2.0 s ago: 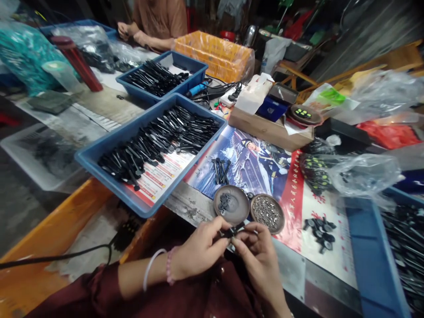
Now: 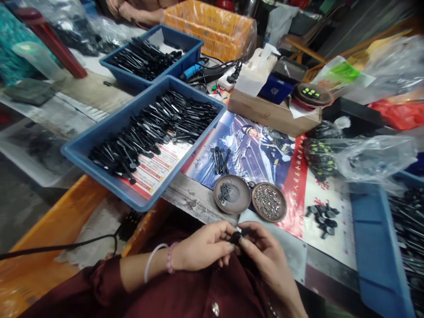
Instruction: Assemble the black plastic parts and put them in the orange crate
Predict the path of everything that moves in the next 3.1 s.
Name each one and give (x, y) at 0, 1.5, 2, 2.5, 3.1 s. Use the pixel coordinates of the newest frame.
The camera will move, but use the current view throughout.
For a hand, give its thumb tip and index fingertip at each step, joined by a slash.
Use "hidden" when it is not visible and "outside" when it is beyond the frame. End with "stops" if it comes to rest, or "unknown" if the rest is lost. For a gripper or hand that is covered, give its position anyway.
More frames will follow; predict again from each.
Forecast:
black plastic compass assembly: (237, 237) (225, 239) (225, 239) (222, 237) (227, 239)
left hand: (238, 247)/(237, 243) (226, 246)/(225, 245) (227, 239)/(225, 243) (223, 238)/(221, 242) (225, 247)/(230, 225)

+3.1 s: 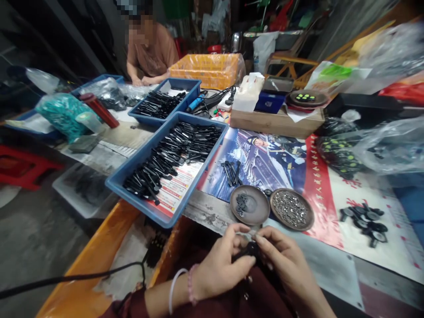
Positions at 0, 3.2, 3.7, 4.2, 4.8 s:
black plastic compass assembly: (251, 249) (241, 226) (244, 223) (246, 224) (248, 228)
left hand: (251, 259)/(252, 235) (245, 231)/(239, 228) (246, 229)/(242, 228) (243, 229)/(244, 224) (245, 236)/(250, 232)
right hand: (255, 236)/(256, 245) (249, 242)/(246, 226) (254, 233)/(250, 221) (246, 230)/(247, 220) (255, 222)/(255, 240)

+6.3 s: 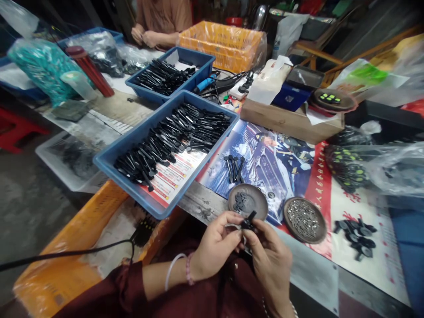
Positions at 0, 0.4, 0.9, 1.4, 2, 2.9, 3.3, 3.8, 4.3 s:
black plastic compass assembly: (247, 223) (246, 224) (246, 227) (247, 230) (248, 226) (253, 227) (251, 224) (245, 226) (246, 237)
left hand: (246, 230)/(243, 224) (244, 232)/(244, 226) (241, 236)/(245, 231) (240, 240)/(245, 235) (237, 234)/(243, 228) (247, 233)/(245, 223) (246, 232)/(242, 224) (239, 230)/(236, 218) (242, 242)/(243, 234)
right hand: (247, 227)/(248, 220) (247, 230)/(249, 218) (247, 236)/(247, 222) (248, 235)/(247, 225) (253, 226)/(248, 226) (252, 222)/(272, 208) (253, 223)/(284, 207) (258, 227)/(250, 235) (280, 219)/(283, 216)

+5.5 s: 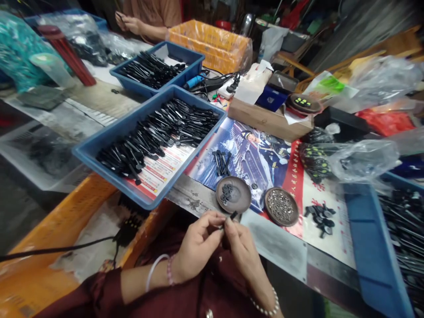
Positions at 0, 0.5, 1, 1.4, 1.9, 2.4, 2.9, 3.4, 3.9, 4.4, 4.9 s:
black plastic compass assembly: (229, 221) (231, 227) (228, 228) (213, 215) (217, 215) (216, 220) (221, 219) (218, 219) (216, 218) (213, 220) (206, 227)
left hand: (225, 230)/(229, 227) (225, 233)/(229, 228) (224, 230)/(225, 226) (213, 211)/(212, 206) (218, 222)/(216, 231) unknown
right hand: (227, 222)/(223, 239) (227, 226)/(224, 237) (232, 219)/(226, 248) (208, 234)/(211, 246) (209, 236)/(209, 246) (210, 242)/(211, 253) (221, 244)/(217, 254) (209, 240)/(202, 243) (219, 240)/(227, 255) (215, 243)/(222, 258) (208, 254)/(208, 263)

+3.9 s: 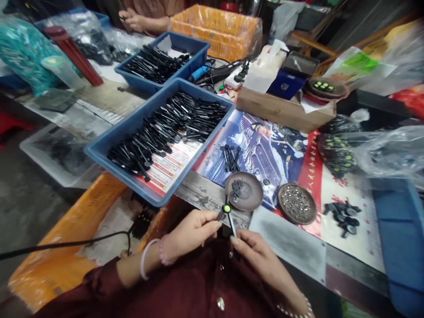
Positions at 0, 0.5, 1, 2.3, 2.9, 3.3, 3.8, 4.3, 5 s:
black plastic compass assembly: (226, 215) (223, 217) (215, 224) (226, 218) (219, 213) (217, 214) (216, 221) (218, 206) (215, 218)
left hand: (222, 223)/(222, 234) (220, 226)/(223, 233) (202, 248)/(224, 227) (219, 229)/(219, 237) (226, 222)/(227, 222) (221, 226)/(215, 224) (215, 235)/(211, 234) (221, 223)/(225, 215) (210, 234)/(222, 228)
right hand: (229, 237)/(237, 252) (225, 241)/(233, 255) (218, 252)/(218, 260) (222, 219)/(227, 231) (215, 234)/(215, 243) (210, 235)/(215, 248) (220, 243)/(236, 256) (212, 230)/(214, 245) (225, 241)/(237, 257)

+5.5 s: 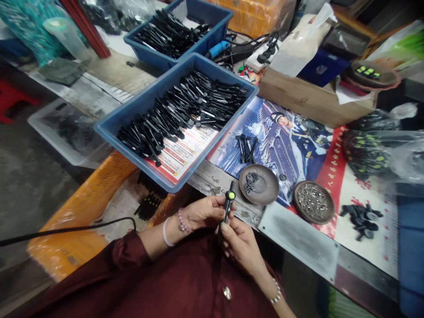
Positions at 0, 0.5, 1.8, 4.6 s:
black plastic compass assembly: (230, 201) (240, 217) (210, 220) hidden
left hand: (226, 215)/(233, 209) (238, 229)/(240, 222) (210, 215)/(214, 212) (121, 189)/(120, 188)
right hand: (222, 224)/(221, 236) (252, 206)/(247, 205) (227, 193)/(223, 193) (211, 194)/(215, 191)

